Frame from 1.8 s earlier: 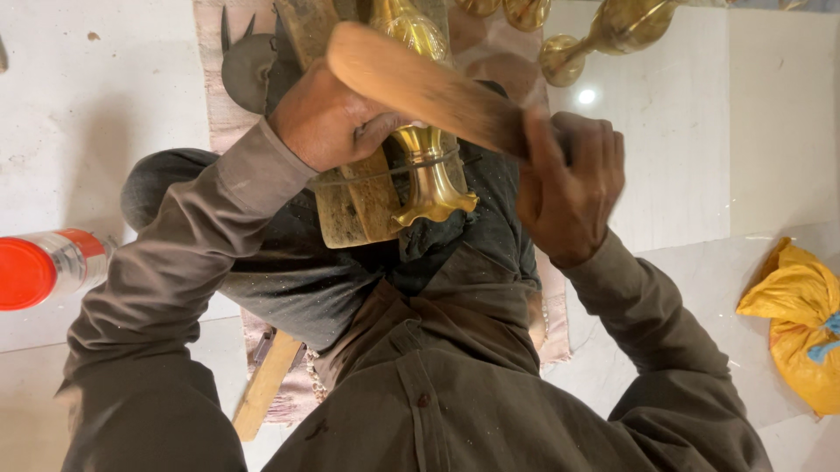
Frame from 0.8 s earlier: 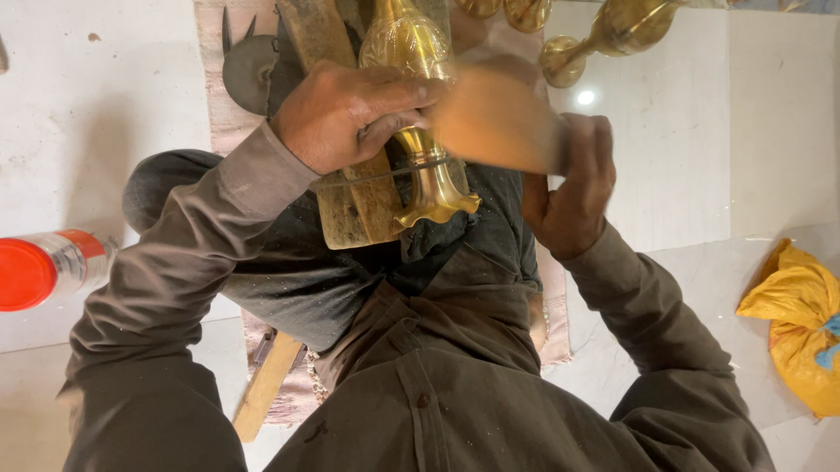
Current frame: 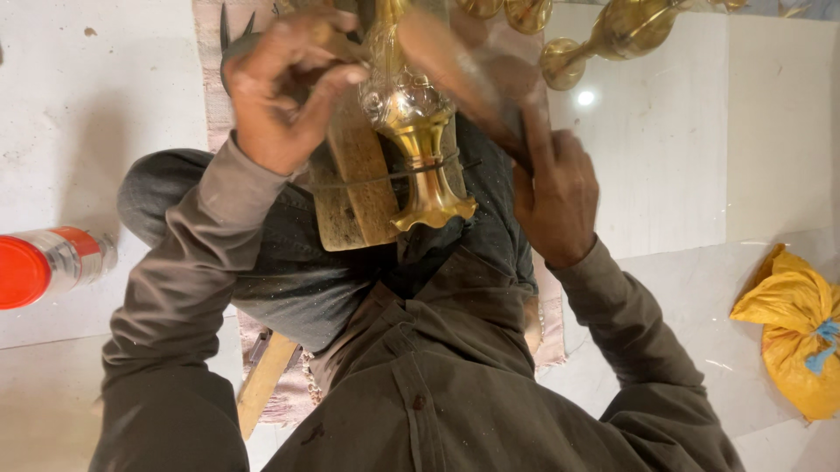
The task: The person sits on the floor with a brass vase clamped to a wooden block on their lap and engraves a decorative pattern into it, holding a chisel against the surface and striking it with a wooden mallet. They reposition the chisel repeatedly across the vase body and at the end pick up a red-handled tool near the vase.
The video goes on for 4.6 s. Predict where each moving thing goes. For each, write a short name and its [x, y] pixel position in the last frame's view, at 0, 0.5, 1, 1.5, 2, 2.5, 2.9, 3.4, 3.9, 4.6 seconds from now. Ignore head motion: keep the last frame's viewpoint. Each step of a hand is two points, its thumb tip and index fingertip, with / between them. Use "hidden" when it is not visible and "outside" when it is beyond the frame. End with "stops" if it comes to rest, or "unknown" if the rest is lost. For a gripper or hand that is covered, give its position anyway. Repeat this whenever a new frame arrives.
wooden mallet: [470, 85] [483, 105] [480, 109] [515, 43] [459, 12] [459, 36] [490, 115] [579, 48] [536, 68] [525, 72]
small engraving chisel: [339, 46] [320, 67] [370, 56] [294, 22] outside outside [454, 76] [464, 78] [462, 84] [461, 84]
engraved brass vase: [404, 89] [404, 89] [404, 89] [404, 89] [404, 78] [401, 94] [405, 107] stops
left hand: [355, 53]/[342, 27] [348, 91]/[314, 41] [390, 96]/[385, 40] [309, 14]/outside outside [375, 12]/outside [432, 104]/[466, 64] [443, 104]/[480, 46] [435, 107]/[473, 54] [431, 104]/[472, 57]
right hand: [524, 163]/[536, 106] [507, 169]/[530, 113] [505, 163]/[523, 136] [472, 130]/[480, 110] [428, 99]/[431, 93] [462, 111]/[452, 106] [502, 150]/[523, 137] [528, 114]/[535, 98] [546, 102]/[554, 78] [536, 110]/[548, 99]

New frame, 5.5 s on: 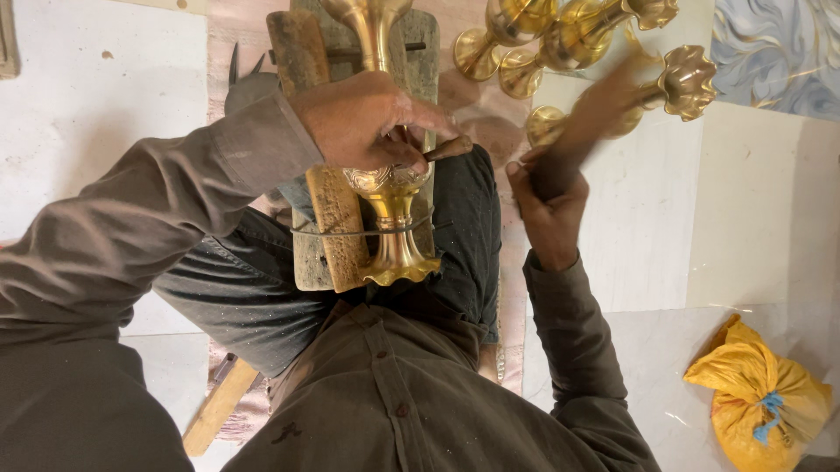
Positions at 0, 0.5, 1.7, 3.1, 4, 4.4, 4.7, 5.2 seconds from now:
wooden mallet: [587, 125] [490, 145] [496, 138] [507, 141] [514, 139] [504, 145] [472, 167] [478, 147]
small engraving chisel: [446, 151] [436, 155] [442, 153] [446, 148] [446, 144] [442, 145] [421, 152] [407, 155]
left hand: [418, 168]/[452, 135] [413, 167]/[453, 136] [415, 165]/[455, 130] [417, 164]/[454, 128] [417, 161]/[452, 124] [417, 163]/[450, 122] [407, 171]/[432, 131] [406, 174]/[416, 139]
right hand: [513, 169]/[522, 166] [510, 172]/[518, 158] [514, 172]/[522, 153] [531, 174]/[539, 152] [536, 174]/[546, 158] [529, 185]/[541, 158] [479, 220]/[506, 172] [512, 205]/[524, 155]

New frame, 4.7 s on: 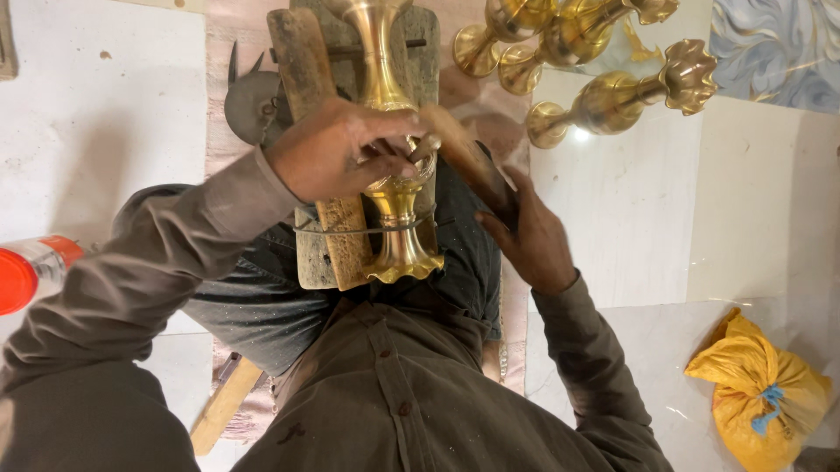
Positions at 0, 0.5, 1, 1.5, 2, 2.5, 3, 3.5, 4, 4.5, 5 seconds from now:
wooden mallet: [472, 164] [479, 144] [497, 133] [521, 123] [561, 113] [554, 125] [554, 130] [526, 138] [481, 151] [469, 164] [497, 134]
small engraving chisel: [423, 149] [408, 153] [416, 150] [417, 148] [420, 148] [424, 147] [430, 151] [432, 150] [392, 141] [400, 159] [374, 153]
left hand: [409, 168]/[433, 129] [407, 171]/[418, 136] [409, 170]/[422, 129] [412, 170]/[426, 125] [410, 167]/[430, 124] [410, 166]/[432, 130] [413, 167]/[445, 133] [415, 171]/[445, 129] [405, 162]/[416, 127] [399, 174]/[402, 153] [389, 167]/[372, 139]
right hand: [480, 217]/[507, 168] [514, 202]/[526, 151] [547, 187]/[559, 130] [540, 190]/[570, 128] [534, 181]/[564, 136] [532, 186]/[563, 131] [532, 185]/[548, 156] [535, 189]/[543, 154] [511, 207]/[524, 156] [514, 213]/[513, 171] [546, 142]/[514, 118]

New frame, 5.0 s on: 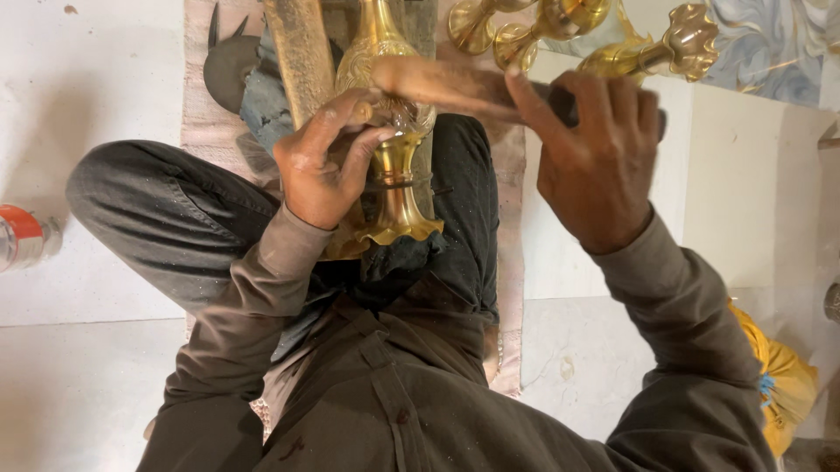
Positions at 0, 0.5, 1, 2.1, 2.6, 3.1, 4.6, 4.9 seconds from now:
wooden mallet: [499, 94] [405, 66] [397, 76] [476, 102] [435, 111] [472, 112] [425, 145] [427, 142]
left hand: [384, 130]/[366, 96] [382, 127]/[365, 102] [379, 130]/[364, 115] [379, 128]/[365, 107] [370, 133]/[363, 122] [373, 132]/[359, 120] [353, 156]/[354, 141] [357, 157]/[352, 139]
right hand: [550, 103]/[518, 73] [541, 93]/[475, 56] [552, 112]/[492, 78] [536, 107]/[485, 85] [561, 113]/[518, 94] [534, 110]/[480, 97] [517, 145]/[483, 125] [524, 153]/[508, 124]

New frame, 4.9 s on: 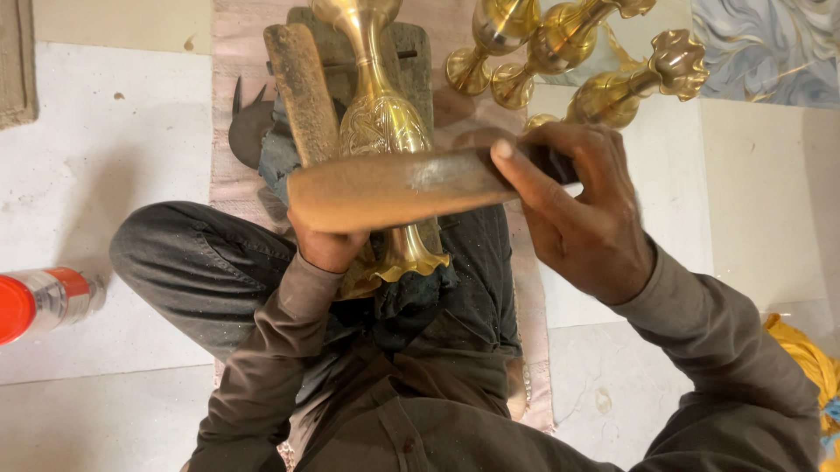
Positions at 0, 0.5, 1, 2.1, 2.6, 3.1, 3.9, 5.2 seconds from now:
wooden mallet: [427, 181] [465, 166] [472, 160] [463, 178] [457, 190] [471, 164] [551, 153] [538, 217]
small engraving chisel: hidden hidden hidden hidden hidden [362, 133] [436, 149] [450, 173]
left hand: [367, 199]/[361, 183] [367, 180]/[361, 166] [372, 185]/[366, 167] [361, 186]/[366, 175] [364, 194]/[381, 174] [371, 150]/[361, 107] [419, 166]/[439, 129] [428, 184]/[469, 161]
right hand: [523, 183]/[500, 157] [519, 169]/[476, 156] [525, 174]/[497, 152] [530, 177]/[493, 165] [536, 179]/[509, 174] [503, 217]/[509, 169] [533, 215]/[572, 167] [510, 242]/[540, 215]

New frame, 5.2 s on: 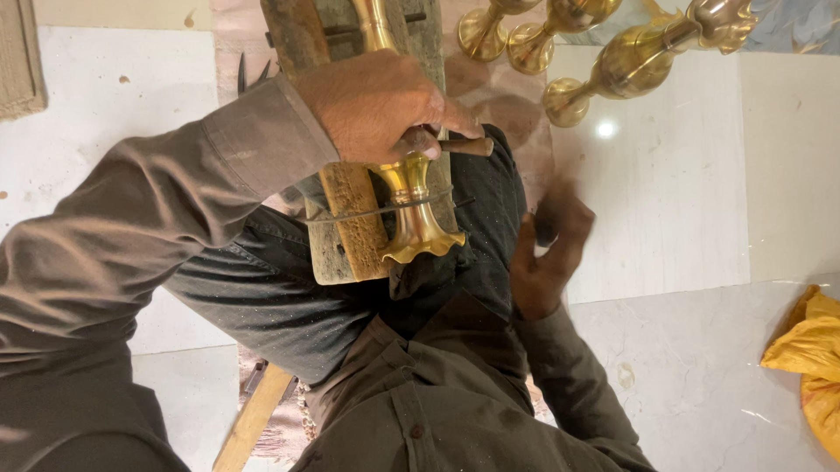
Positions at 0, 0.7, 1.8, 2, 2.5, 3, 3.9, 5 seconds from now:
wooden mallet: [558, 190] [500, 167] [523, 164] [518, 168] [518, 175] [509, 150] [570, 187] [525, 162]
left hand: [440, 158]/[484, 132] [425, 143]/[459, 112] [431, 160]/[465, 135] [434, 158]/[471, 133] [433, 151]/[471, 132] [413, 142]/[469, 122] [432, 154]/[476, 131] [425, 150]/[472, 128]
right hand: [528, 217]/[560, 188] [521, 220]/[526, 165] [529, 222]/[550, 185] [526, 221]/[548, 189] [526, 229]/[547, 191] [534, 218]/[546, 171] [537, 211]/[583, 183] [529, 223]/[553, 174]

